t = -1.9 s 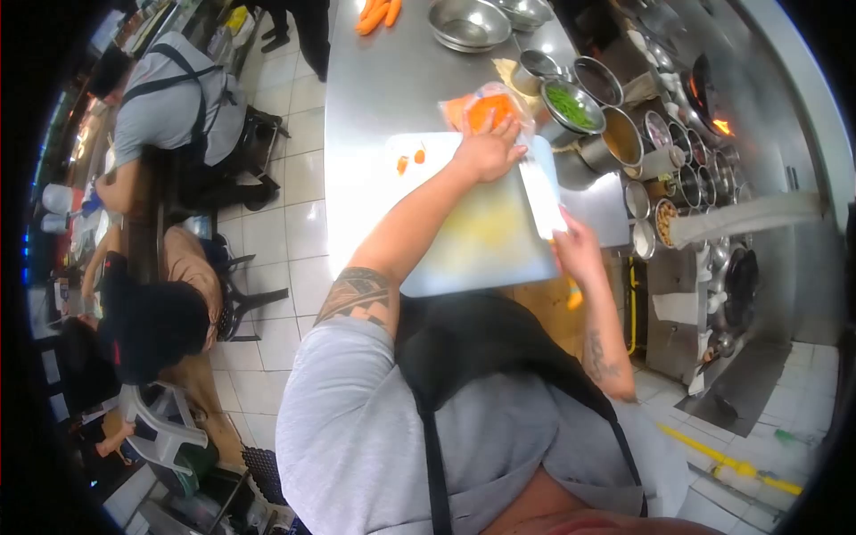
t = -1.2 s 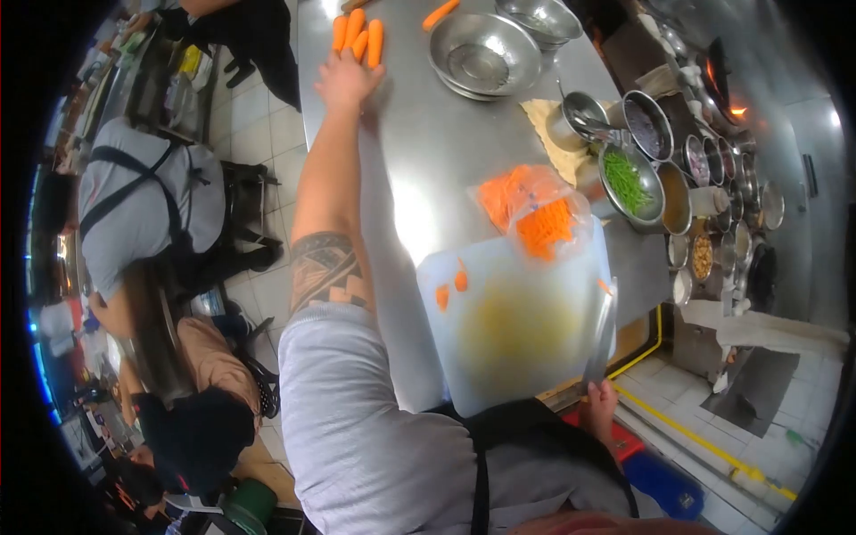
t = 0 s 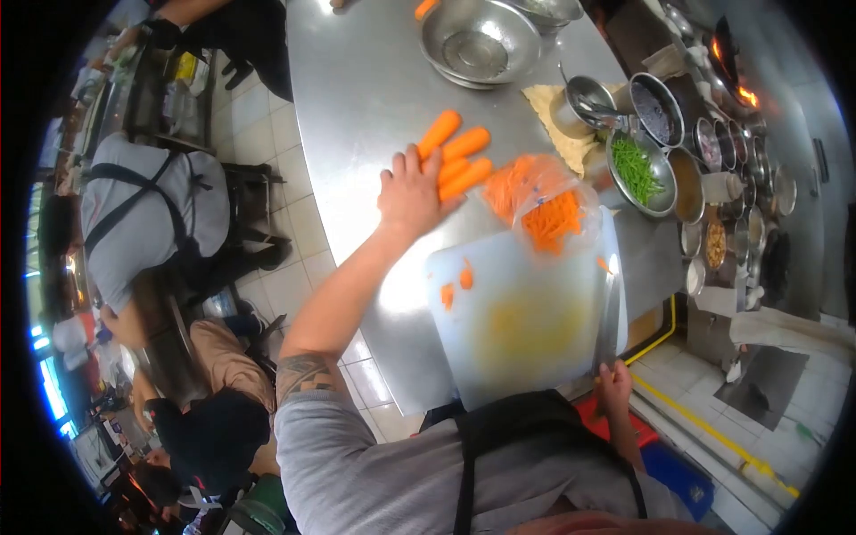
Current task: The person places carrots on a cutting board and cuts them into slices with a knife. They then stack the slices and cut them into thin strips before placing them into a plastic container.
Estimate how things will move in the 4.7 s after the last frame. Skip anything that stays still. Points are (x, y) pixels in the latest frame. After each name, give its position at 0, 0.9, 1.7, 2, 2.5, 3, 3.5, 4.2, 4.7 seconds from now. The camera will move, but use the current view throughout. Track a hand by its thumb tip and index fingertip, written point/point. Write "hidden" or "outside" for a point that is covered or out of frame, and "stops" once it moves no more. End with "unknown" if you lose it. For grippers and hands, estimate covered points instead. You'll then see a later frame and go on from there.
chef's knife with yellow handle: (609, 329) (601, 358) (578, 297) (578, 297) (578, 297) (578, 297) (576, 296) (597, 374) (603, 387)
bunch of peeled carrots: (452, 158) (446, 180) stops
single peeled carrot: (425, 8) (420, 6) (461, 375) (561, 392) (536, 386) (544, 388) (553, 410) (553, 397) (547, 399)
left hand: (459, 198)/(433, 153) (418, 15)/(404, 11) (475, 283)/(462, 238) (576, 357)/(576, 332) (549, 338)/(548, 327) (534, 342)/(539, 328) (546, 366)/(550, 355) (546, 362)/(554, 354) (549, 365)/(553, 361)
right hand: (602, 365)/(601, 369) (598, 391)/(601, 392) (518, 458)/(509, 460) (548, 520)/(544, 516) (541, 510)/(539, 504) outside (593, 329)/(604, 315) (622, 399)/(626, 395) (629, 412)/(626, 396)

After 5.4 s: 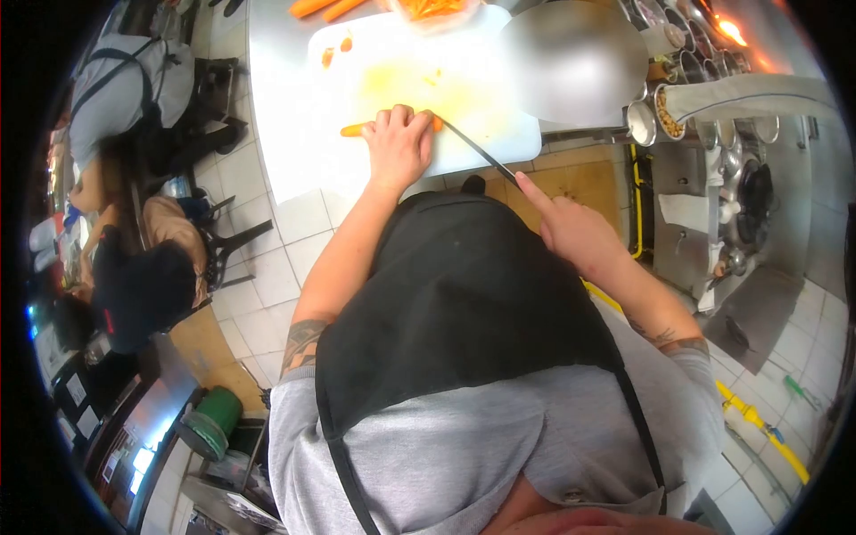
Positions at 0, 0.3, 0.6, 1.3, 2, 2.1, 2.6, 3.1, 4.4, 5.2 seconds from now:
chef's knife with yellow handle: (492, 160) (492, 163) (492, 163) (522, 135) (511, 144) (500, 144) (516, 132) (529, 147) (486, 136) (474, 131)
single peeled carrot: (395, 127) (394, 128) (395, 130) (399, 128) (399, 128) (399, 128) (399, 128) (399, 128) (402, 130) (416, 116)
carrot end piece: hidden hidden hidden (439, 87) (326, 38) stops
left hand: (426, 131)/(428, 124) (426, 131)/(430, 124) (425, 132)/(430, 125) (437, 109)/(437, 95) (370, 60)/(367, 53) (398, 100)/(395, 91) (431, 83)/(439, 77) (421, 87)/(427, 82) (414, 132)/(419, 118) (437, 123)/(439, 111)
right hand: (549, 224)/(523, 177) (548, 224)/(522, 177) (540, 216)/(515, 171) (550, 186)/(545, 145) (543, 190)/(537, 167) (538, 187)/(532, 167) (541, 174)/(541, 153) (544, 189)/(545, 172) (523, 174)/(519, 156) (507, 168)/(503, 152)

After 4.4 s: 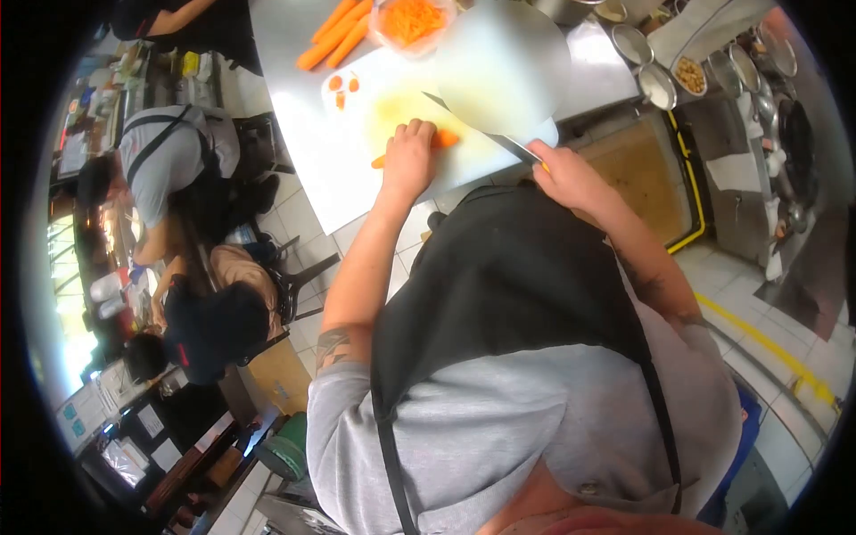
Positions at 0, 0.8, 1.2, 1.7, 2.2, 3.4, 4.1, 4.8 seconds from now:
chef's knife with yellow handle: (496, 138) (488, 136) (496, 138) (509, 149) (513, 151) (518, 133) (511, 155) (507, 148)
single peeled carrot: (416, 150) (423, 135) (425, 134) (425, 135) (433, 131) (417, 135) stops
left hand: (431, 149)/(432, 135) (449, 137)/(447, 125) (452, 130)/(451, 122) (450, 132)/(450, 123) (449, 133)/(455, 119) (446, 136)/(446, 127) (446, 137)/(448, 127) (445, 130)/(443, 121)
right hand: (539, 166)/(531, 149) (525, 163)/(519, 149) (540, 169)/(538, 160) (562, 185)/(554, 173) (549, 179)/(540, 170) (557, 165)/(560, 159) (566, 189)/(566, 182) (557, 178)/(547, 168)

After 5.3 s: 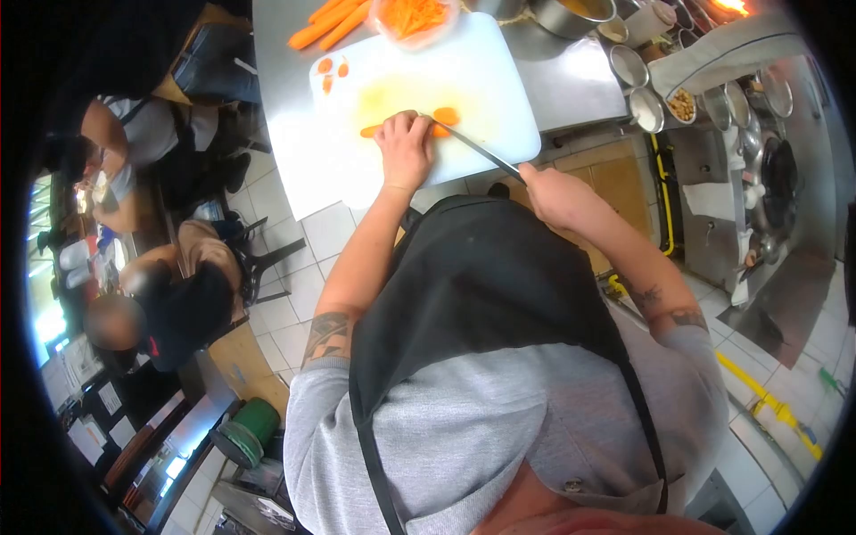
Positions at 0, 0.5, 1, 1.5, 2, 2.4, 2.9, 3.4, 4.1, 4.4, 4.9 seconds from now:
left hand: (429, 130)/(430, 121) (427, 141)/(438, 119) (425, 137)/(423, 124) (420, 132)/(421, 123) (421, 136)/(424, 128) (419, 133)/(418, 123) stops
right hand: (539, 190)/(534, 182) (526, 182)/(521, 176) (520, 182)/(519, 178) (525, 190)/(533, 182) (521, 185)/(519, 179) (521, 188)/(527, 182) (524, 185)/(522, 179) (521, 186)/(524, 180) (512, 186)/(513, 180) (516, 186)/(522, 178) (507, 183)/(514, 179)

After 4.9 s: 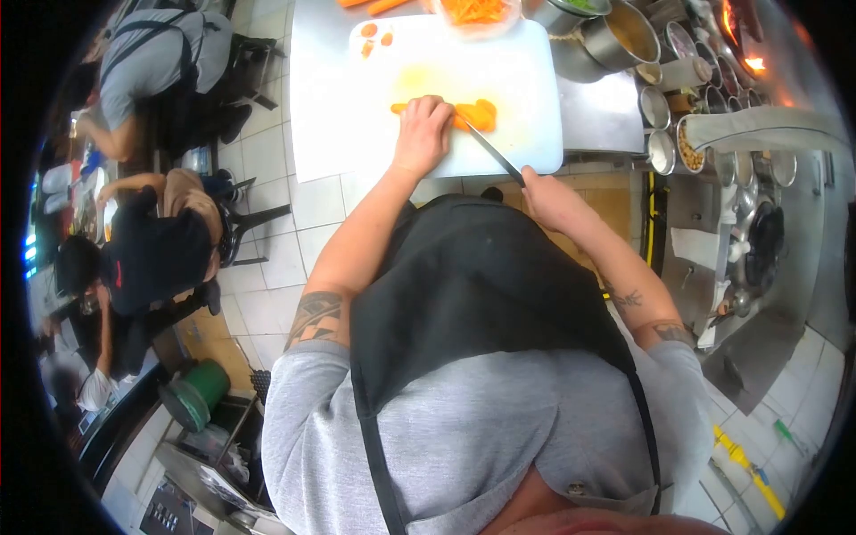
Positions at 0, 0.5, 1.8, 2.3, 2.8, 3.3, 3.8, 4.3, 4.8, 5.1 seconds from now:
left hand: (448, 122)/(453, 113) (441, 122)/(447, 111) (440, 119)/(444, 110) (436, 119)/(442, 106) (430, 122)/(440, 108) (432, 123)/(445, 108) (433, 118)/(436, 109) stops
right hand: (529, 191)/(534, 189) (535, 191)/(542, 187) (529, 189)/(536, 185) (529, 188)/(537, 188) (540, 188)/(547, 188) (523, 190)/(527, 189) (534, 192)/(540, 188) (518, 188)/(524, 185) (531, 185)/(536, 182) (516, 185)/(519, 181)

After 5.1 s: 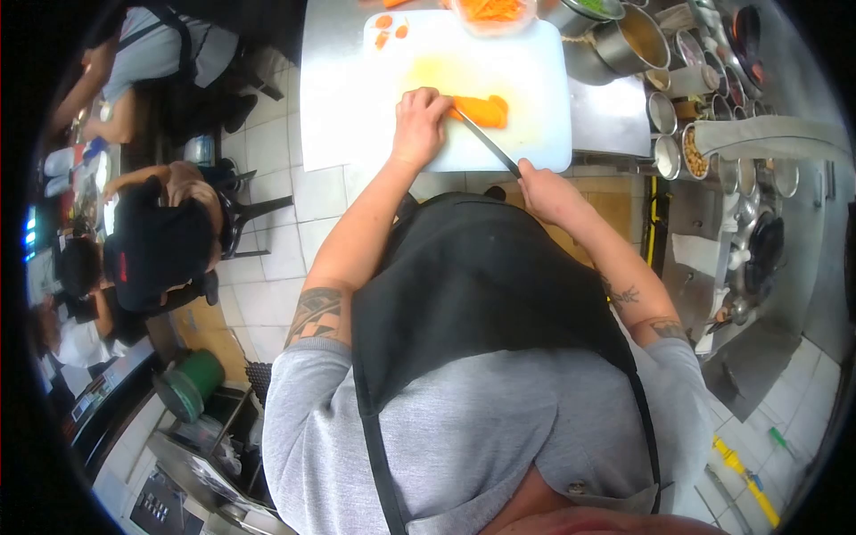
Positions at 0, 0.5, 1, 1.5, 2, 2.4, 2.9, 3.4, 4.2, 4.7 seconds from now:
left hand: (440, 116)/(449, 103) (436, 111)/(442, 101) (437, 110)/(441, 102) (434, 107)/(441, 96) (428, 111)/(438, 99) (428, 112)/(439, 100) (428, 109)/(431, 100) (426, 112)/(432, 101) stops

